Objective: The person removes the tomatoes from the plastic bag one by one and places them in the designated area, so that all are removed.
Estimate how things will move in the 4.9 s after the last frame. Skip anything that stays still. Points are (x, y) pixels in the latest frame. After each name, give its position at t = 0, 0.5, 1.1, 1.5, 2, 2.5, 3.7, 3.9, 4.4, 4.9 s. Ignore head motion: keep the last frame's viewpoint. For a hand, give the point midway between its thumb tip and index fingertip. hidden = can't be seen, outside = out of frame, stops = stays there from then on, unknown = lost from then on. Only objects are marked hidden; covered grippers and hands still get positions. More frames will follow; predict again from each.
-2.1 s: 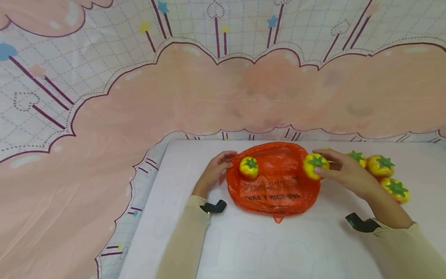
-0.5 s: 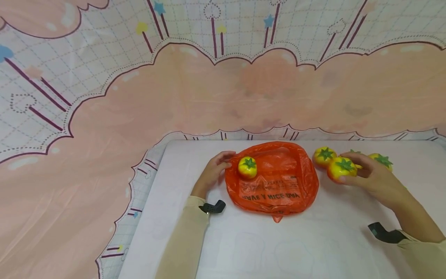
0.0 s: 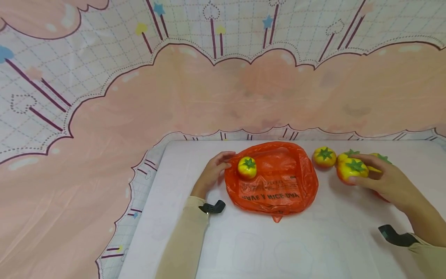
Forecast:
yellow-red tomato: (353, 171) (360, 172) (362, 173) (359, 177) (356, 178) (352, 179) stops
right hand: (344, 167) (353, 166) (358, 167) (355, 171) (353, 175) (348, 176) (346, 178) (346, 179) (348, 178) (349, 175)

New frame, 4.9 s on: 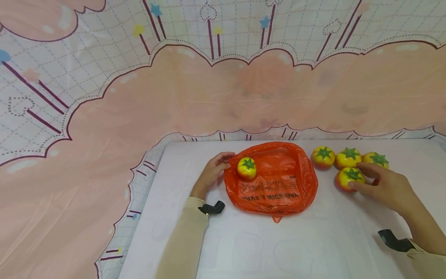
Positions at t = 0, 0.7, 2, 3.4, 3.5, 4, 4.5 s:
right hand: (348, 174) (340, 165) (295, 159) (247, 161) (245, 162) (242, 162) (239, 165)

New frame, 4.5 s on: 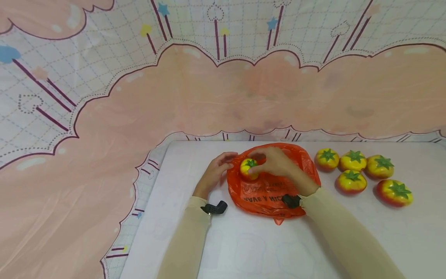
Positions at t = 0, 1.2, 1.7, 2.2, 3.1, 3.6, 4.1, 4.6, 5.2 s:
yellow-red tomato: (249, 169) (248, 170) (250, 170) (253, 168) (273, 161) (295, 161) (309, 161) (320, 165) (328, 170)
right hand: (242, 165) (240, 168) (241, 168) (244, 167) (265, 160) (287, 158) (302, 157) (313, 161) (321, 166)

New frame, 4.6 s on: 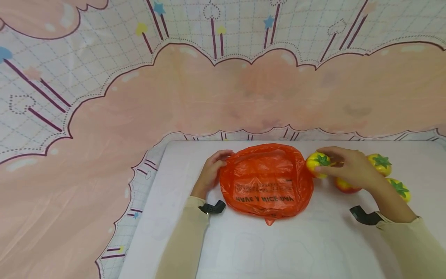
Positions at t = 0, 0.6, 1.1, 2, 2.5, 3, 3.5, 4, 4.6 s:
yellow-red tomato: (318, 164) (326, 169) (329, 172) (329, 175) stops
right hand: (311, 160) (320, 165) (321, 168) (321, 171) (321, 173) (322, 174) (323, 174) (323, 174) (327, 174)

